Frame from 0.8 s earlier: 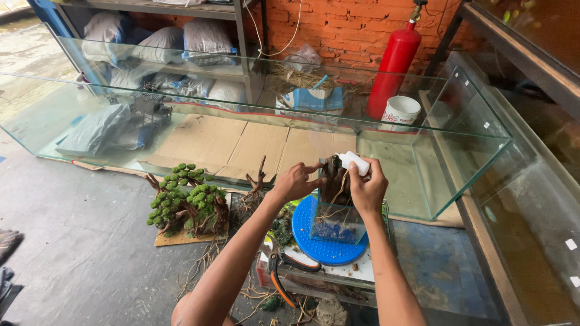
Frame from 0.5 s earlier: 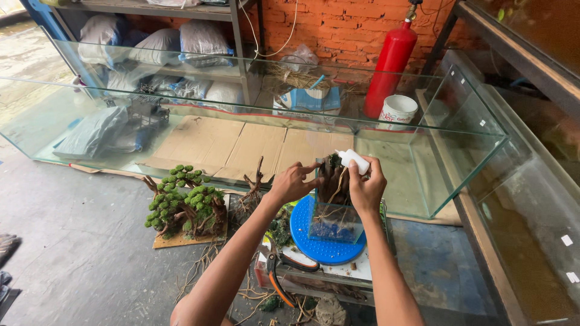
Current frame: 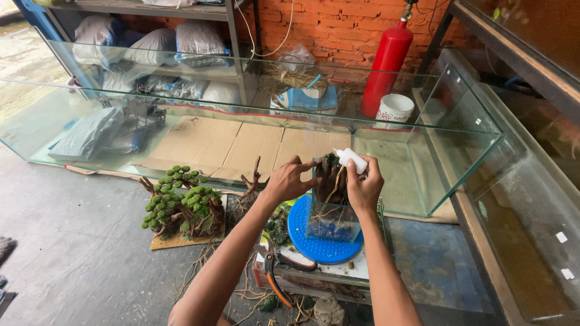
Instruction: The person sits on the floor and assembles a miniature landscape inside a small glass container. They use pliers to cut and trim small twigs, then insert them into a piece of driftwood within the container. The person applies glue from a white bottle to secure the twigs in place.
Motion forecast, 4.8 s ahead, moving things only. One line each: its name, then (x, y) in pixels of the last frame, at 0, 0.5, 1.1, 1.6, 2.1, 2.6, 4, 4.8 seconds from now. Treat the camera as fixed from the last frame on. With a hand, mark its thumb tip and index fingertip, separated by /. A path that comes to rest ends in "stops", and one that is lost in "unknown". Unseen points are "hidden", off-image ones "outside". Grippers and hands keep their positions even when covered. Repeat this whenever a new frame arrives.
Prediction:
left hand: (321, 181)/(316, 165) (323, 183)/(317, 165) (324, 179)/(315, 165) (320, 181)/(313, 165) (321, 182)/(315, 164) (310, 178)/(305, 165) (308, 188)/(303, 185) (298, 177)/(299, 182)

